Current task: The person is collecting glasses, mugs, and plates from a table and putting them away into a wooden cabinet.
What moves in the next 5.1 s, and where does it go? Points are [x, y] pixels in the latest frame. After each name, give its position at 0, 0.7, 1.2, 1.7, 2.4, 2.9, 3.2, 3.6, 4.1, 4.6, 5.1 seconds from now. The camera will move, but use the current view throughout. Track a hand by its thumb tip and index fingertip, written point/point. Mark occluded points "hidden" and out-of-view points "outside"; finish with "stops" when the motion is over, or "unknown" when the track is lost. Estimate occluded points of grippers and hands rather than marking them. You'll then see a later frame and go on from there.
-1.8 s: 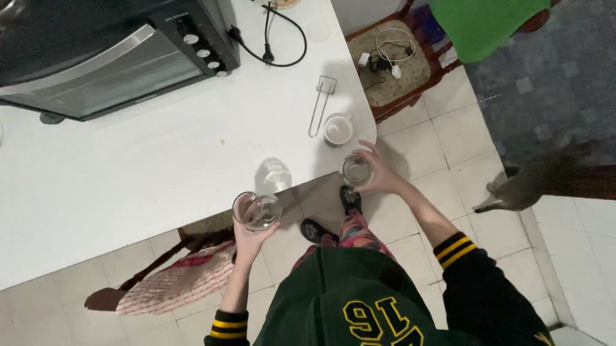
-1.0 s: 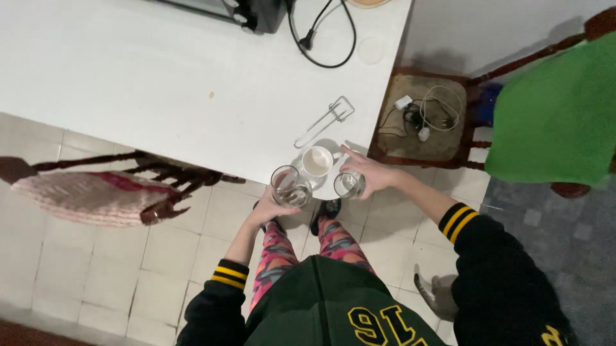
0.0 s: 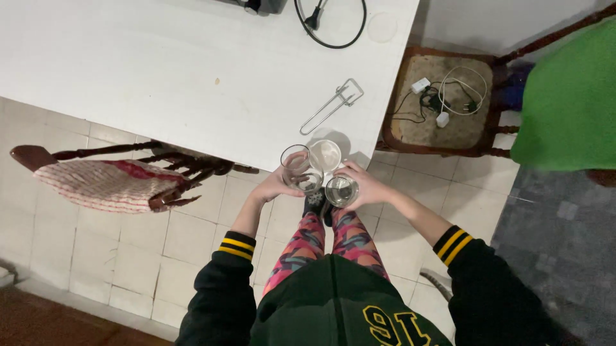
clear stemless glass: [301, 168] [411, 214] outside outside outside outside outside outside outside hidden hidden
clear stemless glass: [341, 190] [426, 260] outside outside outside outside outside outside hidden hidden hidden
white mug with black print: [324, 156] [439, 199] outside outside outside outside outside outside hidden hidden hidden
left hand: [303, 196]/[306, 152] [384, 237]/[437, 204] outside outside outside outside outside outside outside unknown
right hand: [347, 210]/[334, 174] [408, 278]/[437, 242] outside outside outside outside outside outside unknown

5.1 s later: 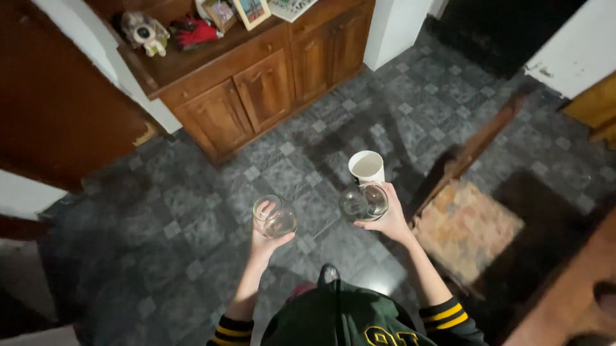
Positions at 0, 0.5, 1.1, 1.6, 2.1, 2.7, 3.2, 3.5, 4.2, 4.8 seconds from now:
clear stemless glass: [274, 216] [290, 99] outside outside outside outside outside outside outside outside
clear stemless glass: [363, 203] [357, 64] outside outside outside outside outside outside outside outside
white mug with black print: [367, 168] [362, 50] outside outside outside outside outside stops
left hand: [292, 237]/[269, 203] [298, 103]/[285, 94] outside outside outside outside outside outside outside outside
right hand: [356, 225]/[364, 186] [350, 79]/[361, 53] outside outside outside outside outside outside outside outside

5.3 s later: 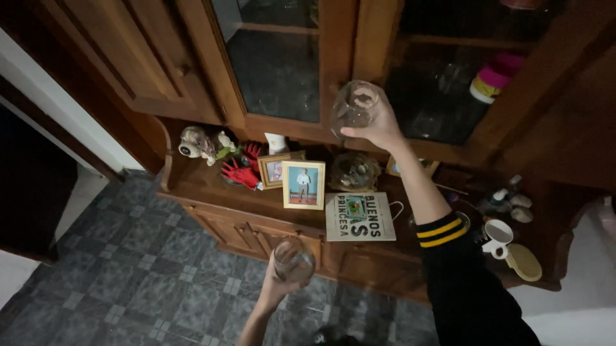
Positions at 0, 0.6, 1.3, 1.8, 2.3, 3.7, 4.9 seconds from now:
clear stemless glass: [293, 260] [295, 286] [312, 287] [331, 269] [293, 231] [319, 121] outside
clear stemless glass: [353, 109] [355, 105] [412, 228] [498, 337] [421, 275] outside outside
glass-paned cabinet door: [457, 62] [462, 56] [491, 134] outside outside stops
left hand: [287, 259]/[288, 243] [310, 308]/[286, 268] [326, 313]/[305, 267] [339, 295]/[330, 242] [299, 258]/[293, 213] [323, 149]/[317, 102] [342, 108]/[322, 76]
right hand: [343, 129]/[356, 90] [343, 121]/[358, 85] [405, 264]/[415, 184] outside/[514, 306] [386, 288]/[470, 252] outside outside

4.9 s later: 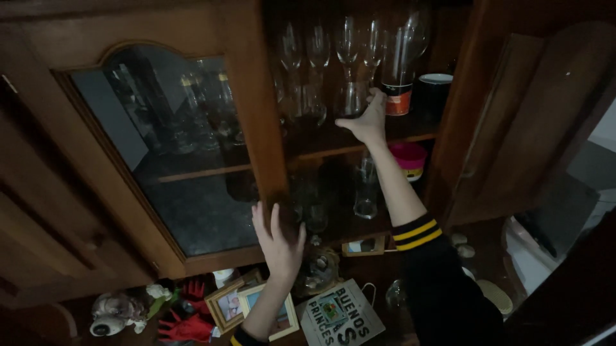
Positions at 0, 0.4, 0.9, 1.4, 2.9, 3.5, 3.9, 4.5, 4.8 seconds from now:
round clear glass tumbler: [425, 293] [425, 293] [425, 293] [425, 293] [425, 293] [430, 288] [505, 319] [557, 319] outside
round clear glass tumbler: [396, 293] [396, 293] [396, 293] [396, 293] [396, 293] [396, 293] [405, 298] [470, 337] outside
glass-paned cabinet door: [173, 149] [169, 150] [161, 148] [167, 187] hidden hidden hidden hidden hidden
left hand: [301, 224]/[275, 204] [305, 225]/[277, 206] [291, 225]/[270, 209] [292, 277]/[251, 260] outside [443, 329]/[428, 322] [428, 297]/[403, 293] [490, 340]/[457, 318] outside
right hand: [335, 120]/[371, 86] [330, 120]/[367, 89] [321, 148]/[365, 108] [324, 259]/[336, 241] [437, 307]/[443, 286] [425, 298]/[432, 273] [509, 324]/[497, 308] [545, 330]/[553, 304] outside/[568, 342]

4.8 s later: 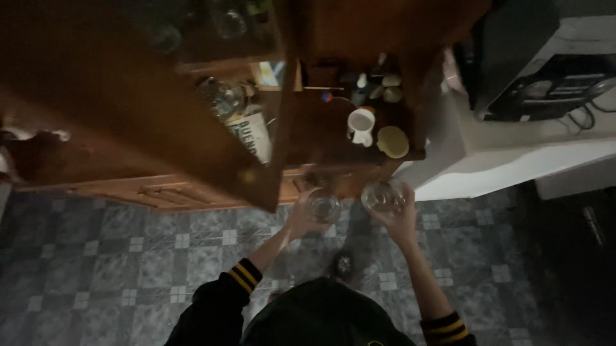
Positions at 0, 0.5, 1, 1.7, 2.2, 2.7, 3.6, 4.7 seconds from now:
round clear glass tumbler: [383, 198] [231, 259] [7, 108] outside outside outside outside hidden
round clear glass tumbler: [321, 208] [155, 257] outside outside outside outside outside hidden
glass-paned cabinet door: [183, 72] [183, 72] [183, 72] [183, 72] [183, 72] [183, 72] [183, 72] outside
left hand: [329, 220]/[322, 187] [165, 278]/[142, 242] outside outside outside outside outside outside
right hand: [384, 204]/[401, 181] [227, 273]/[244, 234] [10, 139]/[31, 76] outside outside outside [42, 130]/[45, 127] [85, 130]/[79, 117]

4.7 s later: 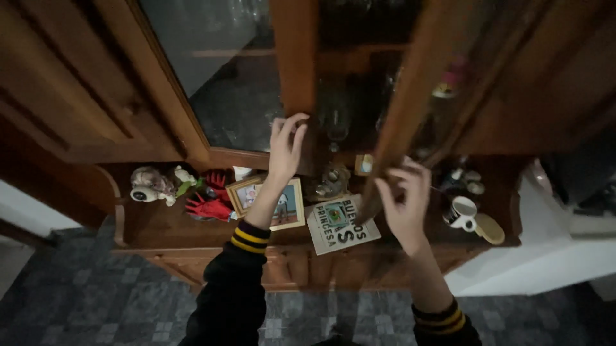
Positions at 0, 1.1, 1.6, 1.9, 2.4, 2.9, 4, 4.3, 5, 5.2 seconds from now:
white mug with black print: [461, 212] [461, 212] [461, 212] [461, 212] [461, 212] [461, 212] [461, 212] [459, 213] [487, 169] [484, 150]
glass-paned cabinet door: [438, 82] [416, 55] [397, 53] stops
glass-paned cabinet door: [226, 72] [227, 51] [280, 86] [280, 86] [280, 86] [280, 86] hidden hidden hidden hidden
solid wooden cabinet door: [544, 82] [544, 82] [544, 82] [544, 82] [585, 71] outside outside stops
left hand: [302, 124]/[303, 115] [310, 109]/[310, 101] [324, 138]/[307, 121] [402, 173]/[409, 155] [439, 161]/[454, 134] [454, 171]/[457, 146] [424, 241]/[425, 234] [419, 224]/[421, 218] [494, 190]/[481, 158] [499, 168]/[479, 136]
right hand: [379, 180]/[394, 170] [326, 107]/[336, 105] [398, 112]/[410, 105] [509, 102]/[534, 94] [506, 103]/[501, 104] outside [467, 220]/[473, 207] [460, 223]/[459, 221] [512, 173]/[503, 167] [528, 119]/[544, 100]

